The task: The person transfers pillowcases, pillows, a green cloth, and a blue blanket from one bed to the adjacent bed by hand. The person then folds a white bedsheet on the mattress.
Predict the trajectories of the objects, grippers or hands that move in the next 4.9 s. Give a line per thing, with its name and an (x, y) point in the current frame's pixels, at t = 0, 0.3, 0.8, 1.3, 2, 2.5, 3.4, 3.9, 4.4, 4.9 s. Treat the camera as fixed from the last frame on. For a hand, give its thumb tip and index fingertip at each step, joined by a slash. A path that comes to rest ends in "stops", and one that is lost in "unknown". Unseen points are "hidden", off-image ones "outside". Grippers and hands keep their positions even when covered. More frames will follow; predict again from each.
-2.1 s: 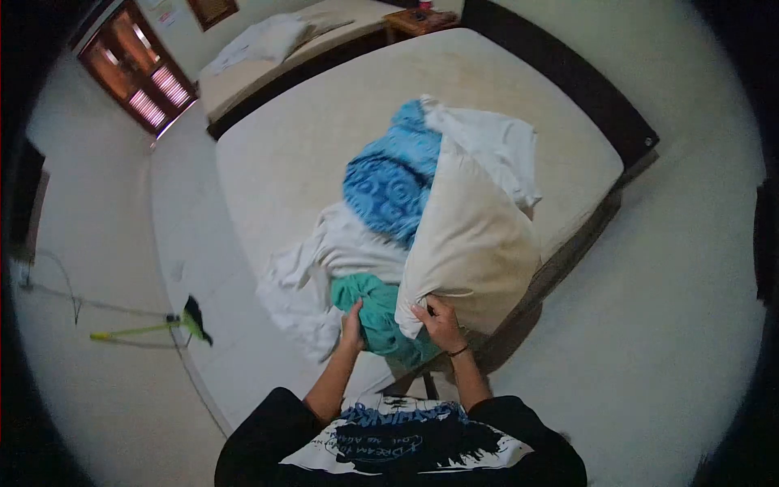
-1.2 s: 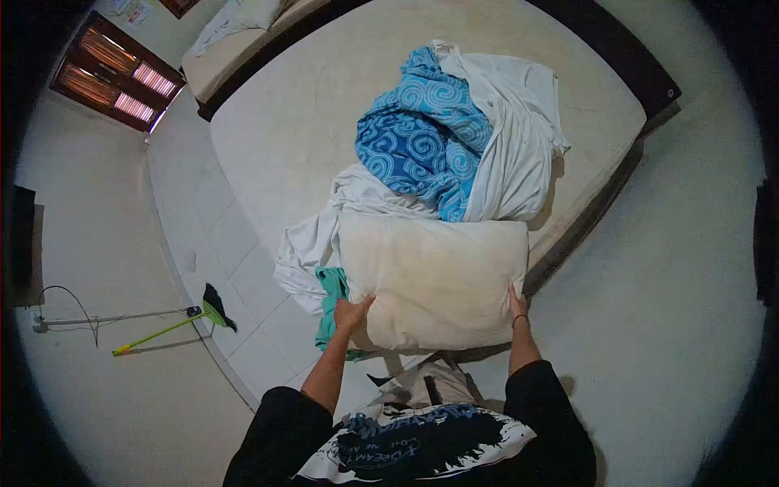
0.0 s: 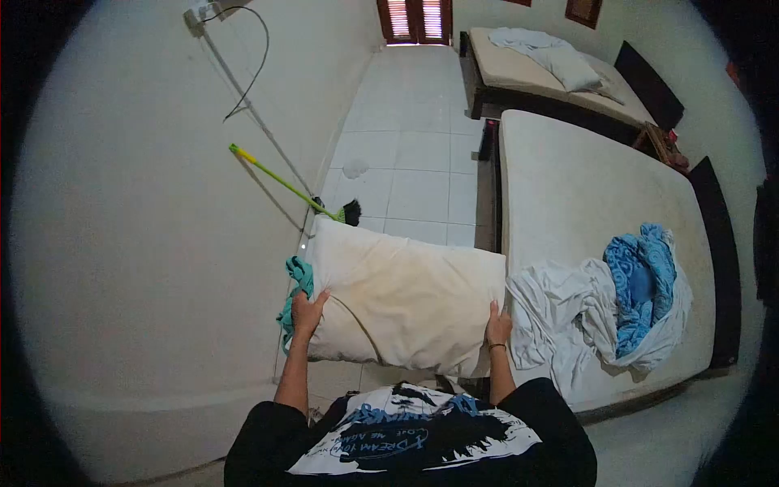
cream stained pillow: (408, 301) (439, 261) (469, 163) (473, 108) (496, 71) (514, 67) (542, 69) stops
green cloth: (296, 290) (334, 237) (365, 162) (392, 100) (432, 57) (466, 50) (495, 49) stops
left hand: (327, 292)/(312, 293) (370, 229)/(359, 231) (417, 119)/(406, 126) (432, 56)/(425, 60) (463, 24)/(457, 25) (487, 20)/(484, 21) (530, 38)/(531, 36) (524, 37)/(525, 38) (531, 52)/(534, 56) (527, 84)/(527, 89)
right hand: (493, 302)/(497, 315) (530, 255)/(528, 268) (548, 134)/(549, 149) (533, 83)/(537, 94) (541, 54)/(542, 62) (550, 48)/(550, 57) (558, 66)/(560, 69) (560, 64)/(562, 70) (543, 70)/(548, 76) (477, 104)/(479, 114)

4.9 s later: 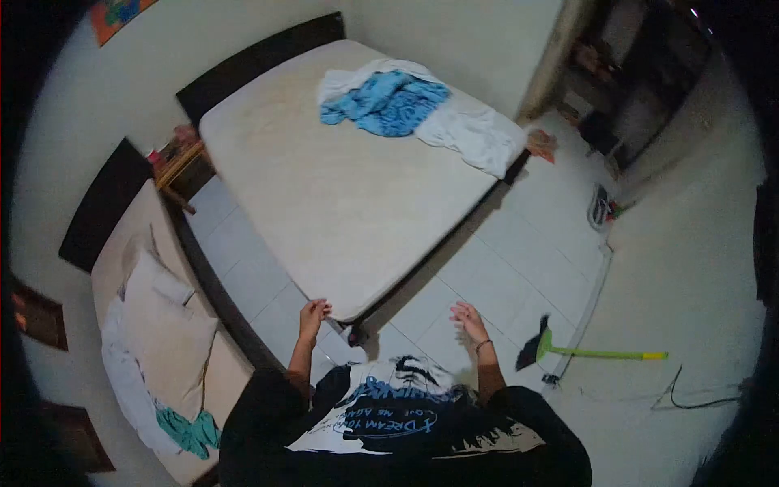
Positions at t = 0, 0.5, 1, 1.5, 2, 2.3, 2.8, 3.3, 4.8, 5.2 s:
blue swirl-patterned blanket: (386, 103) (386, 103) (386, 103) (386, 103) (393, 106) (396, 105) (415, 95) (416, 107) (411, 147) (404, 139)
white bedsheet: (460, 127) (460, 127) (460, 127) (460, 127) (452, 125) (449, 130) (463, 102) (462, 82) (436, 80) (437, 104)
left hand: (322, 302)/(326, 301) (440, 225)/(438, 219) (449, 183)/(444, 184) (442, 134)/(434, 137) (431, 108)/(419, 100) (423, 102)/(418, 110) (448, 104)/(442, 113) (465, 134)/(461, 141) (436, 135)/(417, 132) (397, 130)/(378, 133)
right hand: (456, 312)/(456, 305) (514, 260)/(510, 256) (516, 182)/(513, 184) (483, 138)/(487, 136) (472, 159)/(472, 162) (472, 169)/(474, 168) (475, 135)/(476, 134) (446, 95)/(442, 108) (443, 105)/(444, 93) (483, 102)/(479, 103)

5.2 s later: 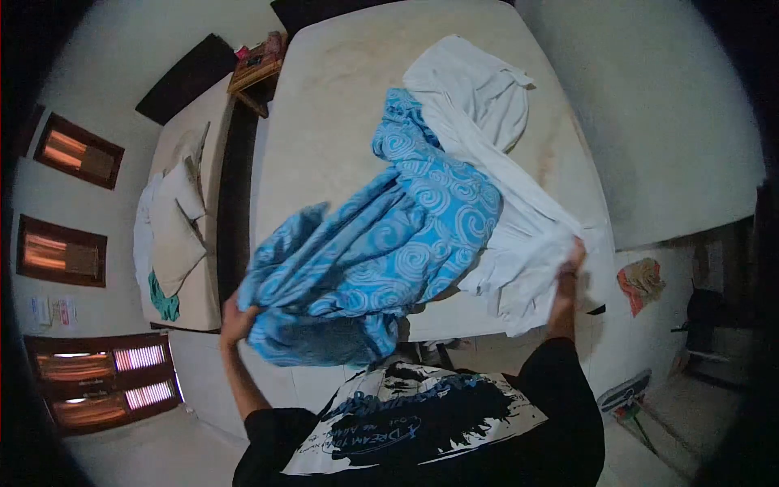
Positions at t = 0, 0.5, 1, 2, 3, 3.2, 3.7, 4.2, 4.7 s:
blue swirl-patterned blanket: (383, 243) (387, 243) (372, 230) (316, 277) (322, 260) (337, 248) (357, 246) stops
white bedsheet: (511, 195) (511, 195) (491, 189) (485, 194) (487, 198) (488, 195) (510, 186) (499, 177) (499, 177)
left hand: (259, 308)/(255, 287) (273, 312)/(259, 296) (322, 268)/(341, 270) (230, 328)/(235, 315) (337, 307)/(333, 296) (361, 297)/(353, 290) (364, 298)/(355, 294) (363, 299)/(355, 299) (322, 295)/(314, 288)
right hand: (575, 242)/(572, 236) (579, 245)/(593, 247) (369, 274)/(372, 258) (397, 283)/(411, 254) (406, 252)/(429, 239) (413, 253)/(432, 239) (561, 252)/(563, 252) (484, 227)/(503, 213) (395, 254)/(400, 253)

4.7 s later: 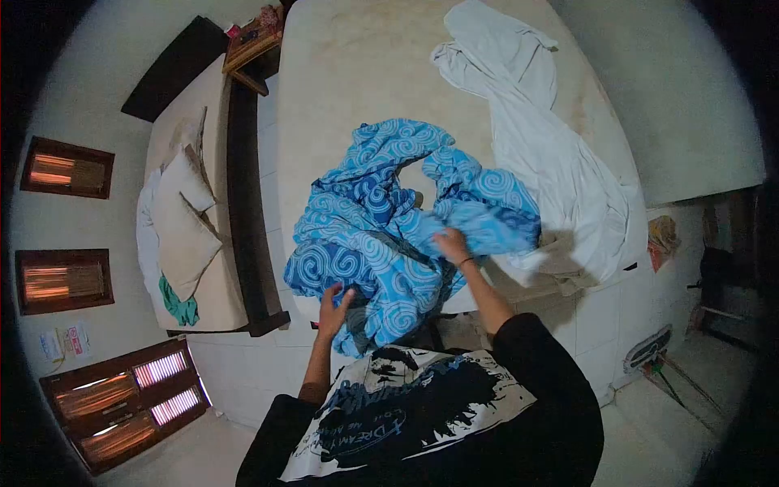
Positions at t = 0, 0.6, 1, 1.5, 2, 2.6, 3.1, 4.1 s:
blue swirl-patterned blanket: (396, 231) (339, 252) (337, 249) (356, 244) (341, 253) (320, 282) (320, 291) (224, 299)
left hand: (352, 294)/(341, 284) (283, 276)/(287, 272) (286, 273)/(287, 270) (303, 275)/(302, 265) (318, 306)/(319, 297) (295, 326)/(291, 311) (304, 326)/(295, 314) (218, 320)/(199, 324)
right hand: (431, 238)/(436, 236) (289, 339)/(286, 327) (336, 301)/(343, 281) (421, 288)/(426, 288) (385, 319)/(379, 310) (342, 309)/(349, 299) (351, 293)/(347, 281) (249, 259)/(237, 239)

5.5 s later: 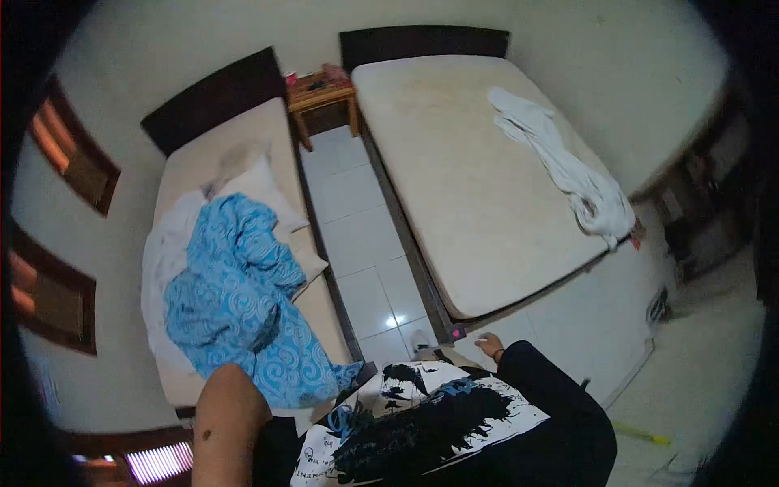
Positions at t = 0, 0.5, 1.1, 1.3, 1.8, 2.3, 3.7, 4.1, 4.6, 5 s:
white bedsheet: (566, 168) (566, 168) (566, 168) (566, 168) (566, 168) (566, 168) (599, 162) (602, 162) (605, 152) (599, 151)
right hand: (473, 344)/(477, 340) (545, 380)/(545, 381) (587, 402)/(584, 403) (591, 387)/(589, 387) (632, 338)/(632, 338) (640, 220)/(639, 218) (685, 161)/(673, 151) (694, 156)/(685, 147) (681, 126)/(681, 119) (664, 129)/(659, 127)

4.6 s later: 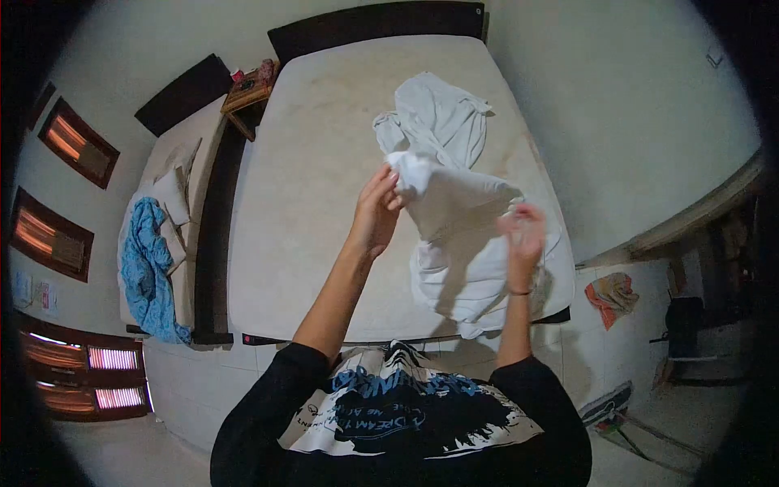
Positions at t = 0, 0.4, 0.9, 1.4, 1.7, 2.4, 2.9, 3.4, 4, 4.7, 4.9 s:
white bedsheet: (456, 207) (447, 202) (421, 191) (397, 210) (364, 214) (398, 250) (374, 264) (375, 241) (354, 239) (321, 243) (311, 247)
left hand: (390, 175)/(401, 167) (422, 228)/(425, 199) (375, 251)/(378, 245) (283, 221)/(287, 231) (211, 194)/(219, 197) (322, 330)/(341, 331) (182, 300)/(203, 306) (141, 289)/(157, 295) (248, 297)/(262, 295) (188, 225)/(197, 229) (185, 228)/(190, 235)
right hand: (502, 223)/(520, 207) (444, 220)/(436, 215) (369, 214)/(365, 215) (353, 275)/(361, 272) (378, 271)/(378, 273) (381, 300)/(368, 298) (309, 355)/(323, 346) (380, 315)/(389, 300) (285, 255)/(279, 247) (322, 237)/(338, 232) (254, 255)/(266, 245)

